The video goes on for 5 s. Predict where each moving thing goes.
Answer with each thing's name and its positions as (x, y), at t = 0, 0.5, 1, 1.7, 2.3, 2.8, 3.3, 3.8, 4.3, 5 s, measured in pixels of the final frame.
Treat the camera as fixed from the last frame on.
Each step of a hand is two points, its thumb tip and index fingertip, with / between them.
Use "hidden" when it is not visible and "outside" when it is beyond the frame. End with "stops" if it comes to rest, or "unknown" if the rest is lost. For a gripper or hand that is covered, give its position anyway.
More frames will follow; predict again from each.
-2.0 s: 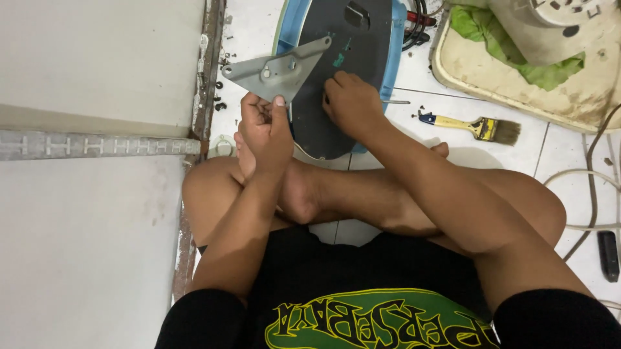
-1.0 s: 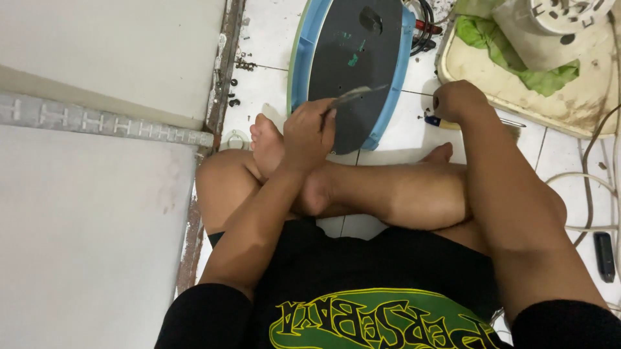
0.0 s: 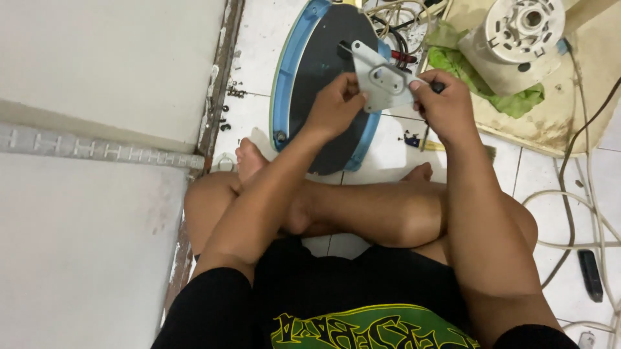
triangular metal bracket: (383, 80) (408, 74) (372, 77) (235, 98) (249, 132) (256, 122) stops
black-handled screwdriver: (434, 89) (454, 89) (439, 90) (435, 90) (411, 100) (410, 95) (389, 93) (381, 98) (383, 98) outside
left hand: (364, 96)/(364, 83) (368, 23)/outside (348, 79)/(349, 64) (221, 102)/(218, 88) (247, 122)/(240, 106) (337, 101)/(334, 79) (371, 106)/(369, 92) (362, 109)/(360, 100) (361, 111)/(359, 105) (312, 136)/(287, 94)
right hand: (417, 84)/(416, 83) (438, 72)/(438, 72) (417, 78)/(413, 69) (427, 85)/(419, 73) (424, 72)/(417, 77) (450, 62)/(434, 71) (416, 77)/(405, 87) (407, 89)/(400, 89) (406, 88)/(401, 92) outside

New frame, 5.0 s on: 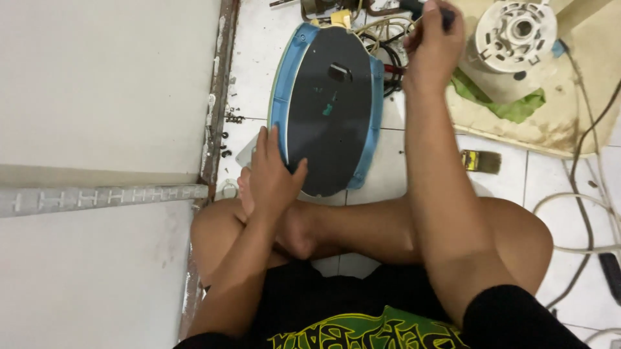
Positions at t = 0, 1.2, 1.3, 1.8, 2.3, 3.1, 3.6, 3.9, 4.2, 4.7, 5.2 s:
black-handled screwdriver: (406, 5) (354, 23) (353, 20) (353, 18) (353, 16) (355, 17) (359, 22) (377, 30) (390, 39) (388, 44) (389, 44)
left hand: (303, 164)/(273, 129) (307, 166)/(291, 141) (305, 167)/(291, 141) (309, 166)/(292, 139) (308, 165)/(291, 138) stops
right hand: (435, 11)/(432, 10) (365, 7)/(377, 19) (362, 5)/(372, 2) unknown

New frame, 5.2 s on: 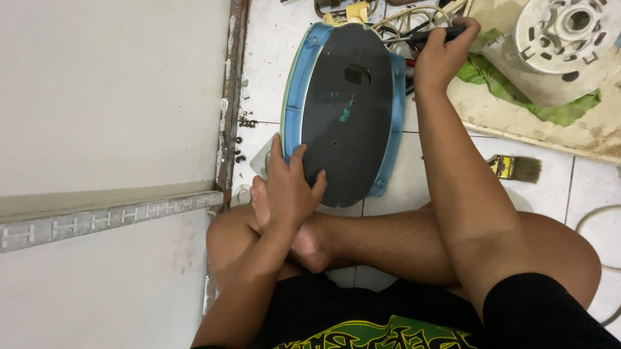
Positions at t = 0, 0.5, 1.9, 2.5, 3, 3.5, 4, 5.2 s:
black-handled screwdriver: (415, 37) (408, 32) (402, 36) (407, 43) (404, 43) (403, 44) (396, 46) (391, 35)
right hand: (442, 34)/(455, 19) (434, 9)/(439, 11) (408, 21)/(421, 11) (427, 49)/(422, 37) (408, 44)/(424, 43) (410, 50)/(420, 39) (411, 49)/(406, 43) (386, 42)/(394, 44)

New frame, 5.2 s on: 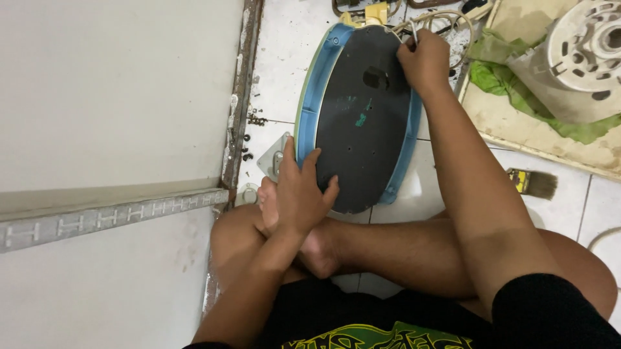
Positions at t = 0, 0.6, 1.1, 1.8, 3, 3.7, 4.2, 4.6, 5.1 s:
black-handled screwdriver: (410, 40) (407, 37) (403, 38) (408, 35) (434, 45) (452, 141) (410, 44) (377, 14) (372, 16)
right hand: (405, 46)/(413, 49) (405, 49)/(412, 49) (406, 50)/(412, 44) (408, 53)/(405, 43) (421, 61)/(442, 49) (448, 156)/(454, 150) (397, 57)/(407, 51) (369, 20)/(379, 17) (368, 25)/(369, 16)

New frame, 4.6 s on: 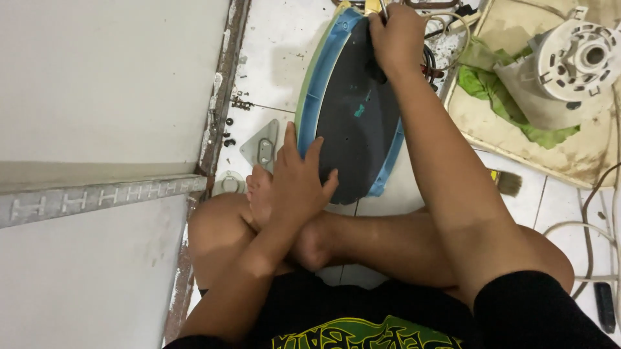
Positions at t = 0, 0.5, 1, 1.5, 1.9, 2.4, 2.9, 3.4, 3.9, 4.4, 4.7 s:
black-handled screwdriver: (383, 13) (380, 14) (415, 38) (428, 137) (435, 128) (434, 141) (448, 136) (433, 151) (450, 143) (450, 142) (443, 145)
dark oval cover plate: (359, 110) (359, 110) (359, 110) (359, 110) (359, 110) (359, 110) (365, 110) (361, 109) (406, 116) (289, 52) (245, 46)
left hand: (333, 172)/(317, 138) (332, 171)/(318, 137) (333, 168)/(318, 133) (330, 169)/(316, 138) (328, 172)/(316, 141) (327, 171)/(314, 140) (339, 206)/(359, 171) (344, 197)/(359, 182) (397, 183)/(420, 175) (254, 65)/(248, 44) (217, 73)/(205, 52)
right hand: (375, 17)/(385, 17) (375, 23)/(377, 14) (408, 49)/(414, 47) (434, 151)/(432, 139) (422, 162)/(433, 139) (443, 152)/(439, 147) (438, 154)/(447, 138) (425, 165)/(430, 151) (436, 156)/(440, 148) (439, 156)/(444, 148) (434, 160)/(439, 144)

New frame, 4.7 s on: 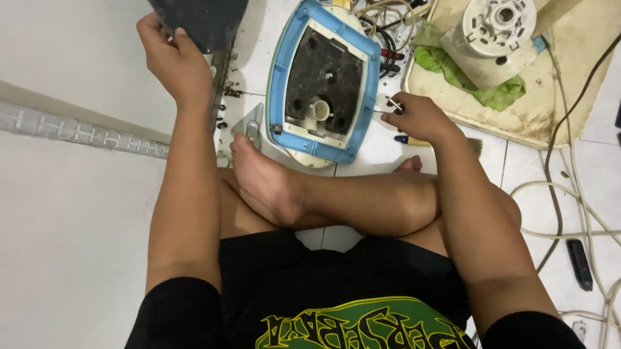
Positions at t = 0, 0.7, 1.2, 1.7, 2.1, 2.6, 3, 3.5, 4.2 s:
black-handled screwdriver: (396, 106) (383, 115) (381, 117) (380, 119) (380, 122) (380, 120) stops
dark oval cover plate: (202, 15) (226, 26) (211, 29) (201, 30) (200, 30) (195, 23) (200, 37) stops
left hand: (178, 38)/(165, 15) (202, 77)/(196, 66) (193, 84)/(187, 80) (194, 85)/(184, 78) (197, 80)/(175, 78) (223, 75)/(191, 70) (292, 125)/(265, 81) (266, 99)/(257, 84) (281, 109)/(260, 89)
right hand: (388, 119)/(393, 107) (376, 129)/(380, 119) (373, 129)/(379, 119) (372, 132)/(378, 121) (378, 134)/(378, 121) (382, 129)/(376, 118) (384, 130)/(379, 119) (375, 126)/(378, 115) (377, 126)/(379, 117)

